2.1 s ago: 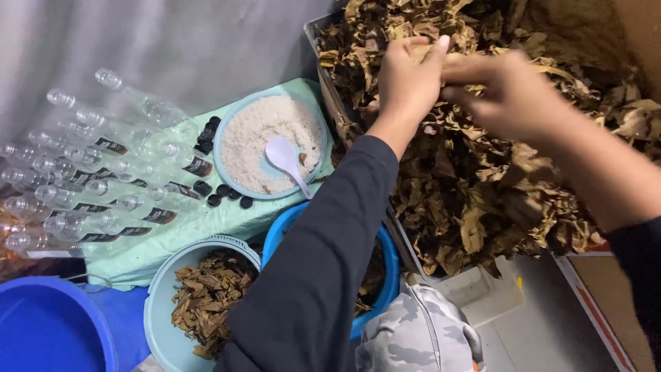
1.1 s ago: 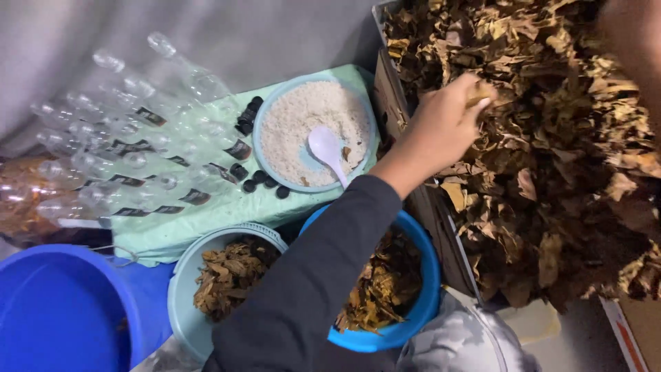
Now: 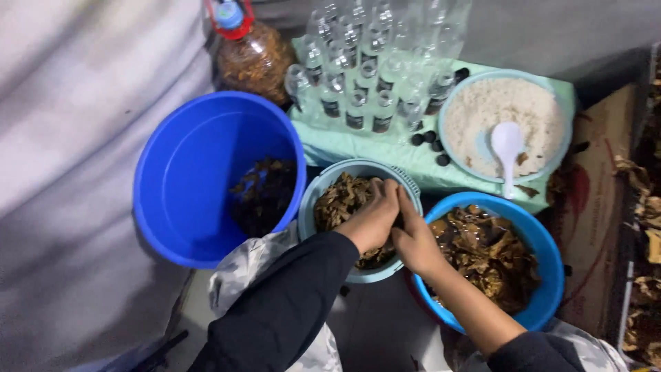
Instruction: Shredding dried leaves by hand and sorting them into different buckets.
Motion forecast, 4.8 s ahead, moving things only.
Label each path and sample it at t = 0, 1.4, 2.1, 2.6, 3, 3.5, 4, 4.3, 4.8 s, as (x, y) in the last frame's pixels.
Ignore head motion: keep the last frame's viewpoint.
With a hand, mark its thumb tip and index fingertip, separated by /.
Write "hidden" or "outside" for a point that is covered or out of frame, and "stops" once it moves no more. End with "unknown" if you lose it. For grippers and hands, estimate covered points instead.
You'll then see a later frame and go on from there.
handful of dried brown leaves: (397, 212) (407, 210) (411, 214) stops
left hand: (380, 211)/(392, 193) (392, 212)/(394, 191) (403, 211)/(396, 230) (400, 207)/(397, 209) (405, 214)/(397, 231) (398, 205)/(395, 201) (402, 206)/(402, 201) (397, 200)/(397, 199) (399, 203)/(397, 208)
right hand: (396, 235)/(398, 189) (397, 226)/(396, 198) (418, 215)/(421, 230) (416, 219)/(416, 204) (415, 218)/(421, 226) (415, 216)/(416, 208) (417, 216)/(420, 230) (413, 221)/(418, 202) (410, 212)/(421, 227)

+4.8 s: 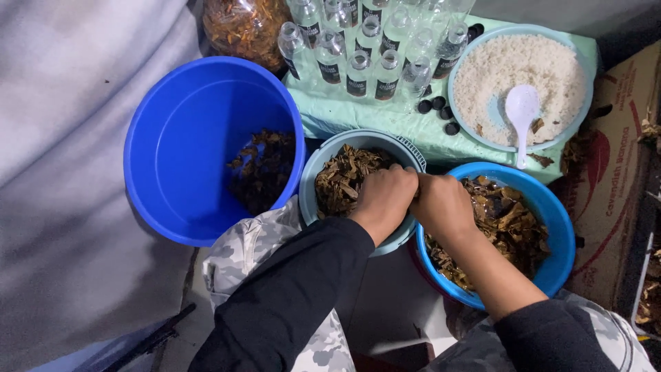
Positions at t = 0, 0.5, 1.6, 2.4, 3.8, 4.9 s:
left hand: (401, 177)/(400, 183) (404, 181)/(402, 183) (409, 185)/(403, 192) (405, 185)/(400, 194) (402, 182)/(404, 176) (401, 175)/(412, 153)
right hand: (413, 188)/(425, 203) (422, 198)/(427, 183) (418, 193)/(422, 201) (416, 192)/(424, 201) (416, 196)/(422, 174) (425, 183)/(432, 200)

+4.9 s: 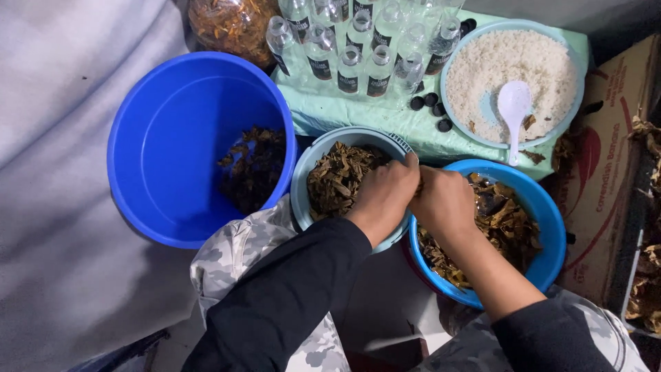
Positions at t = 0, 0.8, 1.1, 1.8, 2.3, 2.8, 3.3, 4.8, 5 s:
handful of dried brown leaves: (418, 186) (408, 191) (404, 185) (393, 171) (413, 155) (410, 157) (407, 159) hidden (409, 158)
left hand: (397, 173)/(408, 151) (401, 175)/(396, 186) (403, 177)/(397, 187) (379, 176)/(381, 187) (388, 177)/(399, 163) (387, 164)/(381, 183) (385, 168)/(390, 148) (392, 160)/(400, 149) (389, 167)/(391, 165)
right hand: (421, 181)/(428, 198) (412, 195)/(422, 180) (412, 193)/(418, 199) (405, 179)/(408, 154) (407, 169)/(416, 146) (399, 167)/(409, 170) (408, 162)/(410, 153) (405, 166)/(408, 170) (406, 165)/(407, 153)

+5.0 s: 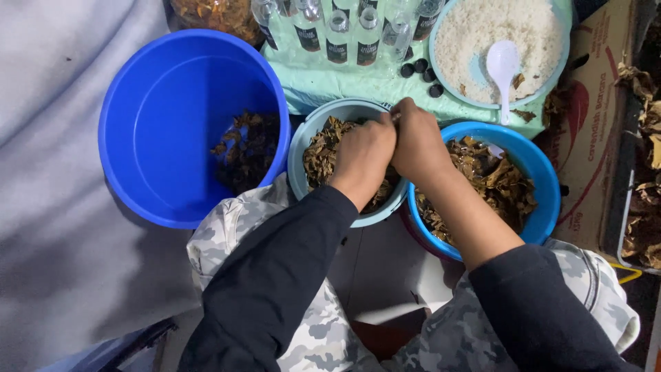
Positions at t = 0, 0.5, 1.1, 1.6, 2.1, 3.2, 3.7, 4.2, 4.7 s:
handful of dried brown leaves: (396, 120) hidden hidden (395, 138) hidden hidden hidden hidden hidden
left hand: (376, 131)/(378, 129) (370, 126)/(369, 142) (378, 120)/(376, 137) (381, 125)/(379, 111) (365, 126)/(370, 97) (379, 121)/(371, 114) (542, 167)/(541, 148) outside outside
right hand: (392, 126)/(394, 114) (385, 123)/(395, 140) (391, 146)/(399, 138) (395, 147)/(397, 139) (401, 138)/(404, 129) (395, 133)/(397, 120) outside outside outside

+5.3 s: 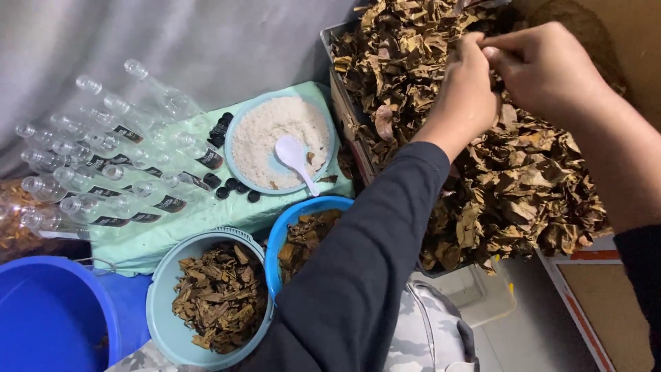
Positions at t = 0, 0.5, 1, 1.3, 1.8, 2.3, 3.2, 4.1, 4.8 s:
handful of dried brown leaves: (490, 57) (482, 73) (515, 58) (508, 53) (456, 58) (430, 79) (238, 281) (243, 275) (242, 270)
left hand: (480, 91)/(476, 35) (455, 102)/(452, 54) (464, 104)/(471, 35) (459, 109)/(495, 9) (435, 69)/(439, 63) (432, 87)/(431, 77) (241, 302)/(231, 273) (235, 291)/(235, 290) (225, 290)/(222, 261)
right hand: (492, 58)/(487, 48) (533, 69)/(520, 39) (548, 49)/(557, 37) (509, 65)/(512, 54) (481, 75)/(477, 44) (490, 39)/(494, 38) (221, 291)/(219, 285) (246, 282)/(244, 276) (238, 284)/(233, 257)

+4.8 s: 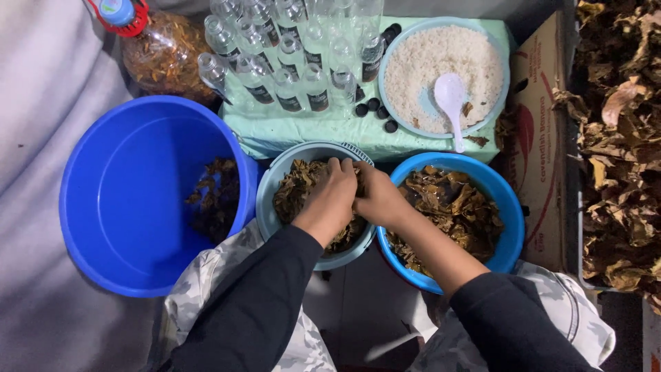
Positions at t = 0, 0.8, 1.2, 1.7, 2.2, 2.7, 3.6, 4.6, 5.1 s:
left hand: (339, 194)/(342, 165) (349, 190)/(350, 186) (346, 191)/(346, 192) (352, 194)/(353, 170) (348, 189)/(345, 190) (350, 186)/(350, 171) (349, 185)/(348, 177) (346, 198)/(345, 186) (349, 191)/(346, 203)
right hand: (352, 194)/(351, 167) (357, 193)/(356, 189) (373, 184)/(366, 177) (370, 184)/(365, 182) (370, 188)/(366, 189) (363, 186)/(362, 175) (368, 192)/(367, 194) (366, 194)/(363, 182) (371, 196)/(371, 197)

